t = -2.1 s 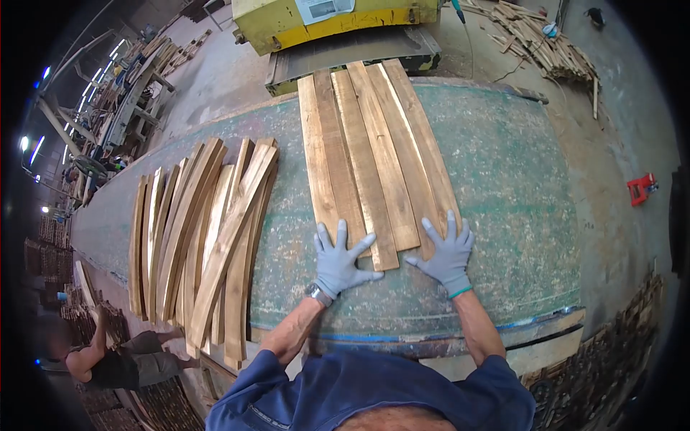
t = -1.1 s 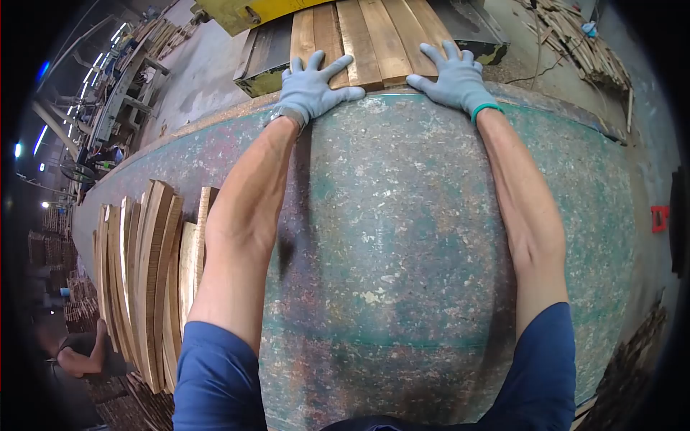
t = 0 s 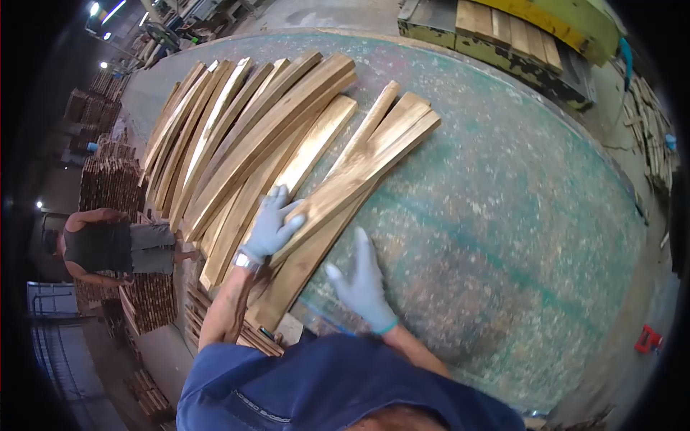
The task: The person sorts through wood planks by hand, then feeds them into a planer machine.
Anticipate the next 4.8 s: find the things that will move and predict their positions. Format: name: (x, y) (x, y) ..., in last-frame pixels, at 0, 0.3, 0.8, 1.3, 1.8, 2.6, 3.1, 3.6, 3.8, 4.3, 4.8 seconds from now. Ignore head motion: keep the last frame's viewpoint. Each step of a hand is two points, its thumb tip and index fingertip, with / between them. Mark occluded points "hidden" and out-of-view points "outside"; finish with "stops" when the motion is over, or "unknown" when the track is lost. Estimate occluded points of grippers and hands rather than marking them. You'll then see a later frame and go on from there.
light knotty plank: (350, 185) (395, 220) (531, 275) (514, 287) (514, 287) (485, 266) (483, 255) stops
brown plank with pale band: (329, 232) (377, 258) (442, 226) (438, 243) (478, 256) (458, 248) (453, 246) stops
long tan plank: hidden hidden (357, 321) (414, 243) (420, 238) stops
dark brown plank with pale edge: (350, 151) (374, 197) (415, 200) (393, 190) (409, 197) (377, 199) (377, 199) (397, 212) stops
pale cream plank: (293, 178) (293, 178) (293, 178) (293, 178) (293, 178) (272, 176) (308, 202) (376, 202) (366, 201) (357, 192) (360, 196)
left hand: (304, 220)/(296, 196) (380, 213)/(375, 192) (435, 216)/(410, 168) (377, 174)/(367, 151) (417, 215)/(413, 182) (281, 196)/(266, 172) (305, 190)/(302, 193) (381, 203)/(372, 164) (366, 194)/(354, 150) (343, 189)/(350, 164) (258, 170)/(246, 137)
right hand: (329, 266)/(362, 230) (351, 237)/(418, 215) (555, 244)/(554, 231) (401, 272)/(454, 248) (441, 295)/(480, 287) (420, 295)/(461, 286) (421, 291)/(461, 280) (420, 287)/(455, 274) stops

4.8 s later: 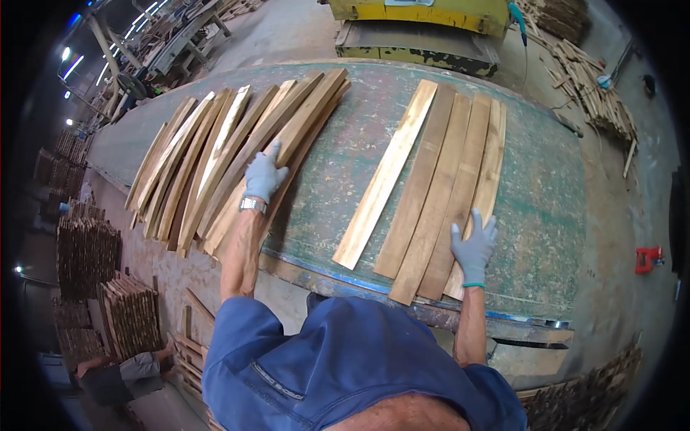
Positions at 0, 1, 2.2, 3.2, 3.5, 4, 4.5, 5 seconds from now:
light knotty plank: (486, 194) (455, 146) (457, 85) (457, 85) (457, 85) (451, 73) (446, 50) (442, 44)
brown plank with pale band: (463, 196) (432, 150) (437, 88) (437, 88) (437, 88) (433, 77) (430, 51) (427, 44)
long tan plank: (437, 199) (410, 153) (419, 90) (419, 90) (418, 89) (416, 82) (417, 55) (416, 46)
dark brown plank with pale edge: (416, 181) (389, 143) (399, 109) (398, 97) (394, 87) (398, 78) (402, 50) (401, 43)
pale cream plank: (387, 172) (369, 142) (381, 100) (371, 96) (376, 85) (380, 73) (387, 46) (387, 39)
brown wooden plank: (277, 159) (348, 152) (362, 97) (353, 94) (357, 82) (364, 70) (373, 43) (374, 37)
left hand: (289, 169)/(275, 141) (361, 157)/(345, 132) (384, 161)/(375, 141) (378, 187)/(379, 155) (383, 163)/(381, 132) (402, 147)/(392, 117) (407, 91)/(396, 68) (404, 74)/(397, 54)
right hand: (454, 228)/(475, 210) (429, 189)/(451, 161) (376, 188)/(401, 162) (385, 156)/(401, 141) (388, 141)/(404, 122) (425, 153)/(441, 122) (425, 95)/(438, 74) (422, 75)/(435, 56)

